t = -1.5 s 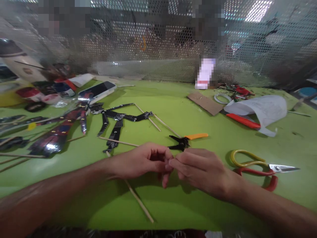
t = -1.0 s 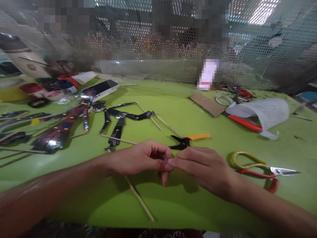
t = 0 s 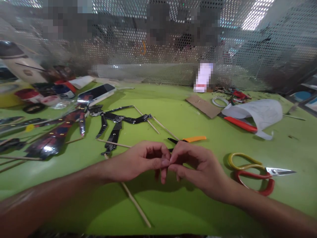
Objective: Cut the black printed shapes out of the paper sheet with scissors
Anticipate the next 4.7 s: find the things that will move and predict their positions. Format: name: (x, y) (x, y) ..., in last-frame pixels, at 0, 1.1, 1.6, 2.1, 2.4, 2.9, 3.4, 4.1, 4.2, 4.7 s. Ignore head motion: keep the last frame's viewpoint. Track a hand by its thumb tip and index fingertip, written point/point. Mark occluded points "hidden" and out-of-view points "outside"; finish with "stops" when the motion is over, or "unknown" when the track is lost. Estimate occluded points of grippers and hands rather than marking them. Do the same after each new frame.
scissors with yellow and red handles: (264, 173) (256, 178) (281, 163) (156, 148) (157, 144) (188, 146) (174, 157) (173, 157) (173, 157) (177, 157)
left hand: (172, 162)/(168, 166) (167, 157)/(169, 164) (170, 156)/(179, 156) (158, 134)/(168, 137) (161, 136)/(167, 139) (154, 129)/(158, 143) (154, 141)/(162, 154) (155, 139)/(159, 156) (155, 140)/(160, 155) (155, 140)/(157, 160)
right hand: (170, 167)/(171, 167) (269, 184)/(239, 166) (264, 198)/(245, 197) (175, 167)/(175, 185) (153, 170)/(165, 139) (177, 165)/(177, 129) (165, 181)/(172, 140) (158, 182)/(170, 148) (158, 182)/(170, 148) (162, 176)/(169, 146)

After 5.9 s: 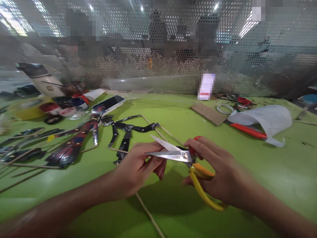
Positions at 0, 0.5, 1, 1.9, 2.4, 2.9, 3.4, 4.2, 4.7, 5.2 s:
scissors with yellow and red handles: (191, 163) (191, 164) (192, 163) (193, 163) (193, 163) (193, 164) (194, 160) (186, 166) stops
left hand: (167, 153)/(162, 174) (165, 154)/(161, 173) (165, 153)/(159, 174) (164, 152)/(165, 160) (162, 151)/(163, 160) (159, 152)/(163, 161) (161, 151)/(164, 157) (166, 153)/(175, 169) (167, 153)/(174, 170) (167, 152)/(175, 172)

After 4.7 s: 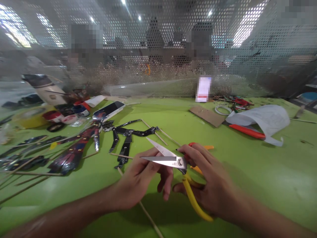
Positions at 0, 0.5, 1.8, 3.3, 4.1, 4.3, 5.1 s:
scissors with yellow and red handles: (185, 169) (184, 170) (186, 169) (189, 165) (190, 164) (199, 150) (197, 153)
left hand: (165, 156)/(173, 172) (165, 155)/(173, 174) (164, 154)/(168, 175) (162, 153)/(162, 172) (164, 152)/(165, 169) (164, 149)/(159, 168) (166, 154)/(171, 163)
right hand: (176, 179)/(179, 153) (176, 179)/(177, 154) (174, 186)/(179, 160) (182, 170)/(182, 153) (180, 173)/(183, 152) (187, 158)/(189, 140) unknown

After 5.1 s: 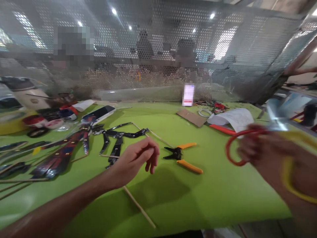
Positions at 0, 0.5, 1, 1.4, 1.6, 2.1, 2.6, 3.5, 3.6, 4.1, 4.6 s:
scissors with yellow and red handles: (180, 146) (179, 148) (180, 155) (180, 156) (180, 156) (180, 158) (181, 158) (181, 159) (181, 159) (183, 150) (182, 148)
left hand: (154, 148)/(158, 156) (156, 147)/(160, 149) (154, 148)/(154, 155) (154, 150)/(153, 156) (154, 149)/(153, 156) (154, 149)/(154, 156) (153, 149)/(154, 156) (152, 150)/(155, 155) (152, 150)/(154, 155) (154, 148)/(155, 150) (153, 149)/(154, 150)

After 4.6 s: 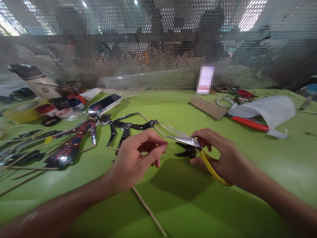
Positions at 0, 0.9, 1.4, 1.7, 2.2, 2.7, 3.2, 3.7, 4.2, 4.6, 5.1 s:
scissors with yellow and red handles: (200, 148) (207, 134) (196, 159) (190, 163) (186, 164) (184, 164) (185, 165) (185, 165) (189, 164) stops
left hand: (164, 148)/(166, 149) (162, 145)/(165, 158) (168, 143)/(172, 160) (170, 149)/(171, 166) (168, 148)/(172, 168) (168, 149)/(174, 170) (167, 150)/(178, 170) (167, 150)/(178, 168) (170, 147)/(175, 171) (172, 147)/(171, 168) (172, 147)/(173, 169)
right hand: (189, 156)/(191, 139) (201, 137)/(202, 130) (186, 162)/(189, 148) (182, 166)/(185, 153) (182, 170)/(182, 152) (187, 170)/(181, 150) (186, 169)/(179, 155) (190, 170)/(182, 155) (190, 168)/(184, 151) (193, 166)/(185, 152) (187, 166)/(183, 156)

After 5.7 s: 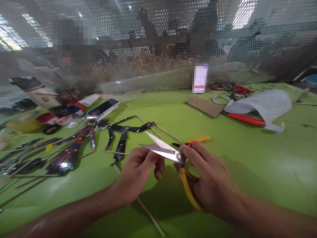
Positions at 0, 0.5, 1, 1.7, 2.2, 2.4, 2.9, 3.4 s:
scissors with yellow and red handles: (183, 163) (184, 163) (185, 162) (185, 161) (185, 160) (186, 159) (195, 144) (211, 128)
left hand: (163, 147)/(163, 170) (163, 145)/(159, 168) (159, 148)/(157, 168) (157, 147)/(155, 166) (158, 146)/(156, 165) (158, 146)/(155, 166) (161, 144)/(156, 160) (155, 142)/(158, 150)
right hand: (183, 165)/(179, 155) (186, 165)/(179, 153) (188, 164)/(180, 152) (188, 163)/(181, 154) (188, 162)/(181, 152) (187, 161)/(181, 150) (189, 147)/(190, 139) (208, 130)/(209, 125)

